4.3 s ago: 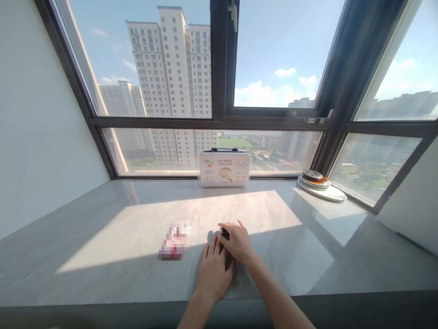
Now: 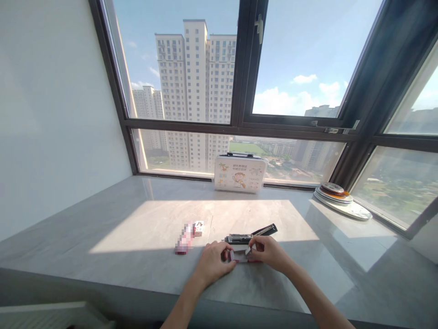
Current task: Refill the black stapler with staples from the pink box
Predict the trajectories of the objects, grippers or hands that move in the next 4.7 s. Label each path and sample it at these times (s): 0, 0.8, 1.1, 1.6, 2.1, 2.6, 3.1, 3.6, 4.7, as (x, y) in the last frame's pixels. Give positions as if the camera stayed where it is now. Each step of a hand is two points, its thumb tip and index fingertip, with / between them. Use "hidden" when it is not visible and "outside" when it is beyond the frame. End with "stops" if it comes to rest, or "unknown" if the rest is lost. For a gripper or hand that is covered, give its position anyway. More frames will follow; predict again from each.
black stapler: (249, 237) (251, 238) (250, 242) (248, 242) (252, 243) (242, 242) (262, 234) (283, 251) (246, 256)
pink staple box: (240, 256) (247, 260) (246, 260) (246, 260) (261, 257) (267, 260) (267, 260) (257, 264) (241, 270)
pink staple box: (182, 245) (182, 245) (182, 245) (182, 245) (182, 245) (182, 245) (182, 245) (182, 245) (205, 263)
left hand: (234, 263)/(233, 254) (230, 244)/(229, 234) (237, 250)/(236, 245) (236, 250)/(235, 246) (236, 250)/(234, 245) (236, 251)/(234, 248) (249, 263)/(257, 247) (254, 274)/(257, 254) (202, 277)/(205, 267)
right hand: (253, 252)/(250, 251) (248, 260)/(245, 254) (242, 242)/(238, 243) (242, 241)/(243, 241) (266, 244)/(265, 249) (248, 244)/(246, 240) (259, 235)/(262, 232) (280, 244)/(279, 255) (249, 254)/(246, 250)

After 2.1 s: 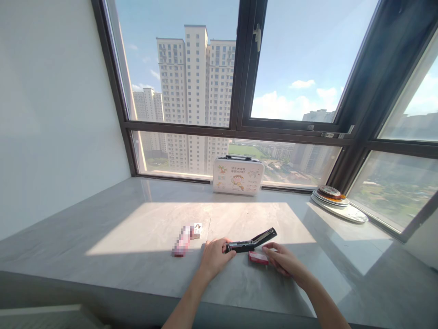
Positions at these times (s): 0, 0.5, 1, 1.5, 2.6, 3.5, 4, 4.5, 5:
black stapler: (249, 245) (239, 244) (259, 236) (280, 253) (243, 258) stops
pink staple box: (258, 259) (263, 262) (263, 262) (253, 265) (237, 271) (237, 271) (237, 271) (237, 274) (237, 277)
pink staple box: (180, 248) (180, 248) (180, 248) (180, 248) (203, 265) (234, 264) (234, 264) (234, 268) (235, 273)
pink staple box: (186, 232) (186, 232) (186, 232) (186, 232) (186, 232) (189, 231) (211, 263) (234, 260) (234, 262)
small white box: (196, 230) (196, 230) (196, 230) (196, 230) (196, 230) (196, 230) (196, 230) (196, 230) (211, 233)
left hand: (233, 252)/(232, 247) (233, 253)/(231, 250) (246, 265)/(254, 248) (251, 276)/(254, 256) (199, 279)/(202, 269) (184, 237)/(188, 229) (211, 273)/(209, 249) (237, 265)/(233, 244) (211, 232)/(207, 244)
right hand: (263, 246)/(262, 251) (245, 246)/(243, 241) (256, 236)/(260, 234) (277, 246)/(276, 257) (246, 255)/(244, 252) (244, 256)/(243, 255) (243, 257)/(241, 255) (246, 255)/(244, 251) (238, 286)/(240, 260)

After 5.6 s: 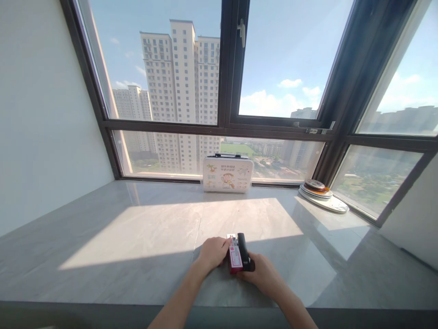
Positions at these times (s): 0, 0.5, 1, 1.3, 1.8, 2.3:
black stapler: (244, 252) (295, 247) stops
pink staple box: (235, 271) (285, 260) stops
pink staple box: (235, 267) (286, 256) stops
pink staple box: (235, 257) (288, 250) stops
small white box: (232, 240) (279, 235) stops
left hand: (232, 237)/(229, 254) (281, 236)/(277, 244) (213, 235)/(215, 235) (216, 262)/(218, 245) (221, 260)/(220, 242) (223, 250)/(225, 236)
right hand: (241, 274)/(239, 263) (295, 268)/(289, 256) (269, 290)/(271, 292) (238, 265)/(236, 247) (228, 254)/(230, 238) (229, 251)/(229, 235)

